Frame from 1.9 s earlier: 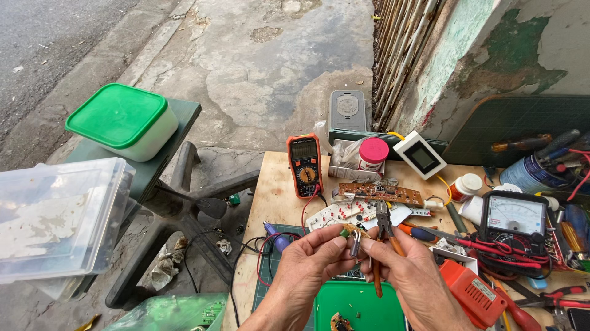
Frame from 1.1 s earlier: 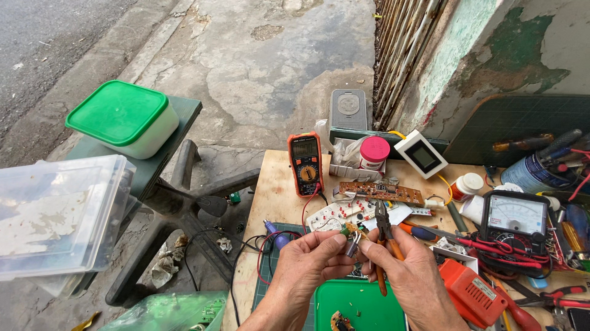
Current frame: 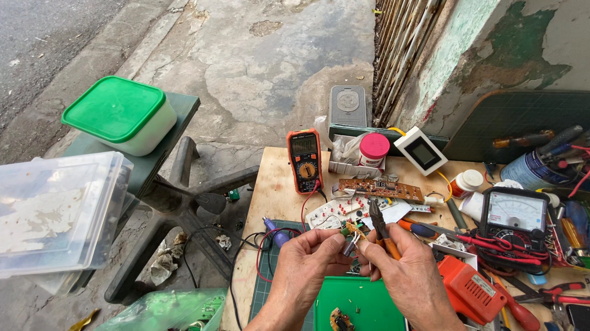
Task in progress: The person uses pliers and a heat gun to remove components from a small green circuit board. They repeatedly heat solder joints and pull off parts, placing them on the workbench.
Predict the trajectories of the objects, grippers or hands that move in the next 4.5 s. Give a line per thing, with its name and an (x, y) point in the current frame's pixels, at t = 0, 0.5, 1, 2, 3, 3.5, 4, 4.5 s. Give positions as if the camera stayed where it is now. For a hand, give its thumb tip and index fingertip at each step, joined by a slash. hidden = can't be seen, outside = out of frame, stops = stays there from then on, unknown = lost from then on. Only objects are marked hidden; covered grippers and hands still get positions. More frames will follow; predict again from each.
orange-handled cutting pliers: (382, 233) (380, 234) (390, 227) (400, 230) (399, 226) stops
right hand: (363, 244)/(365, 245) (359, 243)/(364, 248) (362, 240)/(363, 236) (366, 247)/(373, 234) (370, 240)/(373, 230) (370, 239)/(373, 231) (373, 237)/(377, 226) (370, 239)/(374, 231)

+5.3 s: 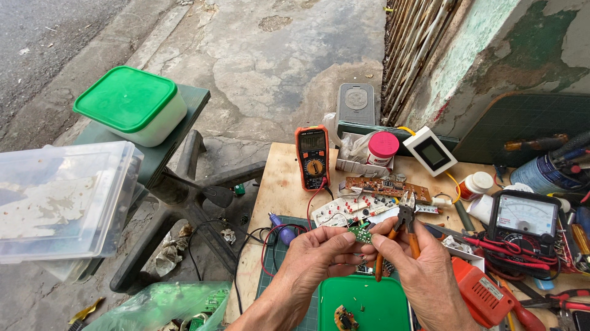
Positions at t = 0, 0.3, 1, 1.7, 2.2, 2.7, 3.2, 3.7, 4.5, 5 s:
small green circuit board: (361, 234) (361, 236) (361, 237) (361, 237) (359, 235) (357, 241) (358, 256) (357, 288) (404, 330) (383, 306)
orange-handled cutting pliers: (405, 224) (403, 225) (401, 225) (398, 225) (400, 225) (396, 227) (400, 244) (375, 304) stops
left hand: (354, 233)/(352, 237) (353, 233)/(349, 238) (354, 232)/(350, 238) (350, 229)/(352, 241) (346, 228)/(349, 241) (345, 228)/(357, 230) (349, 263)/(350, 249) (351, 299)/(339, 291) outside/(395, 308) (382, 321)/(379, 300)
right hand: (379, 238)/(379, 231) (377, 240)/(378, 230) (376, 239)/(375, 231) (372, 242)/(374, 231) (373, 241)/(375, 228) (372, 243)/(372, 231) (391, 252)/(384, 253) (389, 289)/(384, 297) outside/(395, 312) (478, 327)/(472, 320)

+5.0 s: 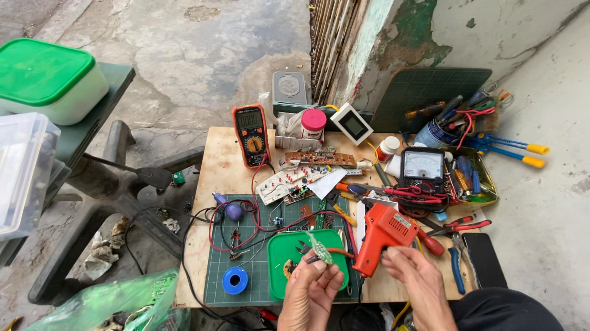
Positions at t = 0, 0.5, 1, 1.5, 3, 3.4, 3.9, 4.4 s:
small green circuit board: (321, 252) (308, 249) (315, 250) (325, 254) (305, 249) (285, 268) stops
orange-red soldering gun: (390, 228) (390, 224) (486, 230) (436, 261) (438, 267) (393, 300) (371, 297) (363, 296)
left hand: (320, 262)/(317, 249) (306, 259)/(303, 245) (313, 260)/(310, 249) (326, 263)/(323, 246) (309, 259)/(300, 246) (285, 276)/(280, 260) (279, 275)/(274, 261) (284, 271)/(279, 260)
right hand: (391, 249)/(388, 248) (367, 241)/(371, 243) (444, 239)/(442, 250) (411, 277)/(410, 297) (409, 280)/(404, 299) (356, 322)/outside (336, 317)/outside (333, 322)/(347, 271)

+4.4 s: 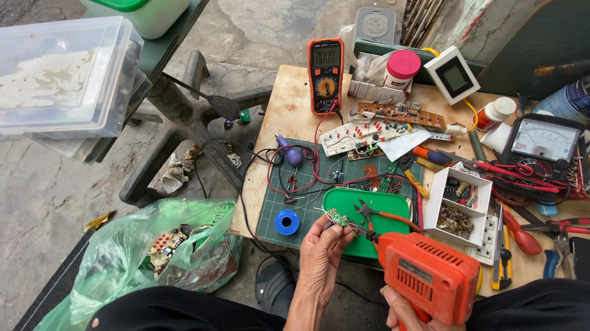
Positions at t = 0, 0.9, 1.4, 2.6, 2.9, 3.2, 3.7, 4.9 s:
small green circuit board: (340, 220) (340, 218) (340, 217) (345, 218) (345, 217) (344, 217) (342, 215) (355, 220)
orange-red soldering gun: (429, 274) (428, 273) (427, 271) (428, 270) (430, 269) (429, 270) (432, 268) (453, 267)
left hand: (339, 226)/(335, 213) (340, 225)/(334, 211) (341, 225)/(335, 210) (343, 224)/(340, 210) (343, 223)/(340, 211) (342, 223)/(339, 211) (340, 222)/(337, 207) (349, 232)/(347, 213)
right hand: (385, 290)/(414, 243) (385, 289)/(409, 250) (385, 287)/(403, 255) (387, 287)/(394, 260) (388, 285)/(394, 262) (388, 286)/(387, 273) (388, 285)/(403, 247) (401, 273)/(401, 287)

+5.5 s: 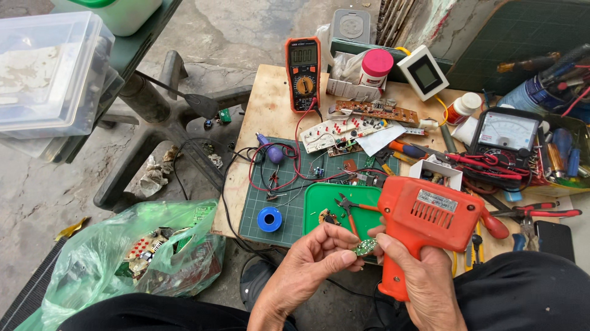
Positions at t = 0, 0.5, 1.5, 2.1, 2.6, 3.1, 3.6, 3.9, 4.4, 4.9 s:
small green circuit board: (365, 246) (362, 240) (353, 228) (327, 211) stops
orange-red soldering gun: (430, 216) (431, 222) (417, 224) (409, 244) (397, 245) (394, 244) (396, 244) stops
left hand: (350, 255)/(354, 242) (349, 236)/(351, 231) (358, 237)/(353, 216) (334, 217)/(320, 198) (333, 217)/(319, 197) (333, 219)/(321, 198) (334, 219)/(322, 199) stops
right hand: (382, 237)/(381, 226) (381, 243)/(385, 229) (371, 239)/(372, 225) (370, 261)/(371, 258) (363, 263)/(364, 254) (359, 262)/(358, 248) (362, 261)/(361, 264) (363, 261)/(361, 267) stops

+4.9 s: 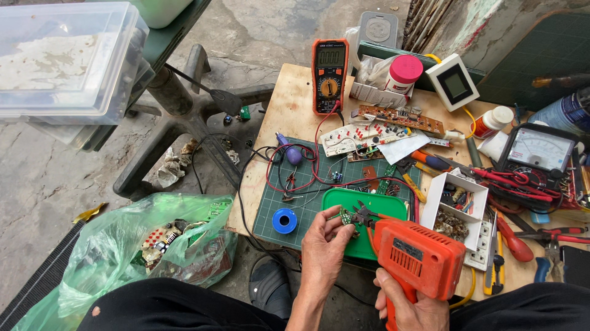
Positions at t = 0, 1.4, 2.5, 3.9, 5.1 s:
orange-red soldering gun: (419, 257) (429, 259) (424, 262) (432, 262) (434, 263)
left hand: (352, 227)/(343, 208) (352, 227)/(344, 212) (342, 218)/(332, 200) stops
right hand: (381, 272)/(377, 282) (388, 274)/(382, 292) (385, 275)/(380, 291) (391, 277)/(382, 290) (393, 276)/(386, 293)

